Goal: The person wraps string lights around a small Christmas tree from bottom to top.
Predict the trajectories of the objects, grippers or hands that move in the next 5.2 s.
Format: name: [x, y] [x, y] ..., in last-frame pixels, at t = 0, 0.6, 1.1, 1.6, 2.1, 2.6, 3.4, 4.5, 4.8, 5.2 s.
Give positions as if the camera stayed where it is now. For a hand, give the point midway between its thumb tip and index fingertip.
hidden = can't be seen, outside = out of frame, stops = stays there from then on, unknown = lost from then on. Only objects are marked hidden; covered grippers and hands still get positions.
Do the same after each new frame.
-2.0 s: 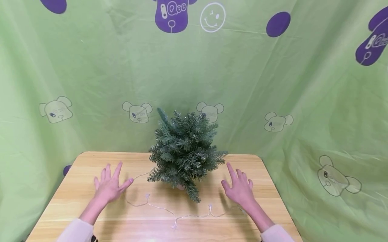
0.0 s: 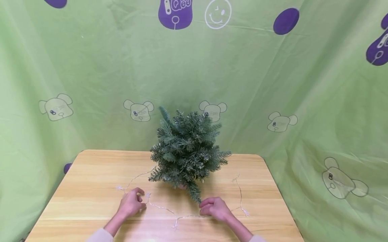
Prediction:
star string lights: [179, 218] [179, 217] [181, 220] [182, 222] [185, 207] [188, 207] [188, 197] [194, 172] [195, 171] [194, 176]
left hand: [154, 199] [156, 204] [156, 206] [156, 207] [153, 205] [151, 205] [132, 190] [163, 130] [173, 128] [184, 145]
right hand: [210, 208] [209, 213] [209, 216] [208, 218] [218, 209] [228, 206] [243, 200] [248, 202] [248, 202] [243, 197]

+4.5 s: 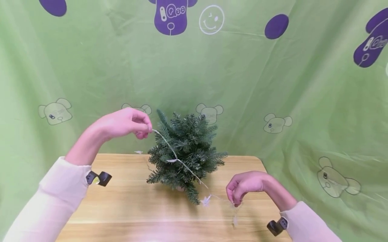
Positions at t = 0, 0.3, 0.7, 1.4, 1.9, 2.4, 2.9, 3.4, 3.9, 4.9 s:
star string lights: [191, 172] [191, 171] [190, 176] [192, 178] [208, 174] [212, 167] [212, 168] [218, 163] [226, 172] [235, 175]
left hand: [160, 131] [170, 129] [180, 146] [186, 156] [202, 161] [204, 168] [210, 165] [223, 161] [228, 173] [226, 163]
right hand: [244, 201] [244, 202] [239, 196] [259, 175] [270, 155] [281, 144] [279, 144] [281, 146] [284, 146] [285, 149]

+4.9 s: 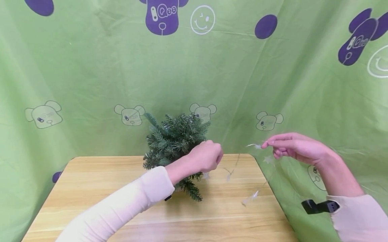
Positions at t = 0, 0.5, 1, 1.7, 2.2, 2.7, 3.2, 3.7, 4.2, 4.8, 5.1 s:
star string lights: [229, 173] [230, 170] [229, 166] [234, 161] [246, 122] [241, 110] [239, 99] [233, 89] [223, 102] [210, 128] [208, 129]
left hand: [220, 162] [219, 160] [226, 161] [261, 145] [253, 122] [243, 108] [236, 98] [232, 80] [222, 102] [196, 101] [190, 102]
right hand: [276, 146] [277, 147] [275, 146] [268, 147] [274, 146] [271, 141] [271, 143] [273, 146] [271, 149] [268, 150] [266, 149]

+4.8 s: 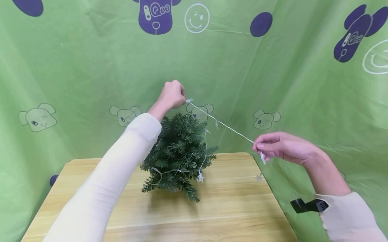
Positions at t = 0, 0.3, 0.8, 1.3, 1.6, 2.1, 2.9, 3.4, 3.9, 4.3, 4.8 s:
star string lights: [206, 128] [204, 129] [201, 129] [201, 129] [201, 128] [202, 129] [204, 157] [207, 127] [192, 122] [183, 125] [171, 133]
left hand: [193, 101] [186, 102] [175, 106] [173, 114] [173, 115] [198, 102] [225, 122] [200, 104] [178, 100] [163, 101] [147, 111]
right hand: [265, 150] [263, 148] [262, 147] [261, 148] [262, 147] [260, 148] [262, 147] [258, 147] [250, 149] [239, 152] [227, 149]

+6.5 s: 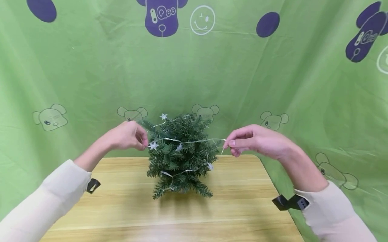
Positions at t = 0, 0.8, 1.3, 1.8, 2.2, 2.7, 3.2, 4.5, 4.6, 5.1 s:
star string lights: [180, 146] [174, 163] [183, 166] [188, 161] [186, 163] [181, 161] [180, 161] [184, 154] [187, 152] [188, 153]
left hand: [155, 148] [152, 148] [156, 149] [163, 143] [180, 151] [173, 149] [185, 151] [170, 151] stops
right hand: [237, 147] [237, 168] [238, 163] [238, 145] [233, 141] [231, 138] [227, 133] [226, 114] [230, 113] [231, 115]

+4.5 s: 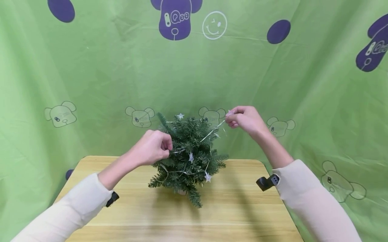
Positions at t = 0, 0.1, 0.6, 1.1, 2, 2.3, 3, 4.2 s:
right hand: [235, 118] [238, 117] [240, 118] [232, 116] [202, 116] [200, 117] [201, 122] [201, 127]

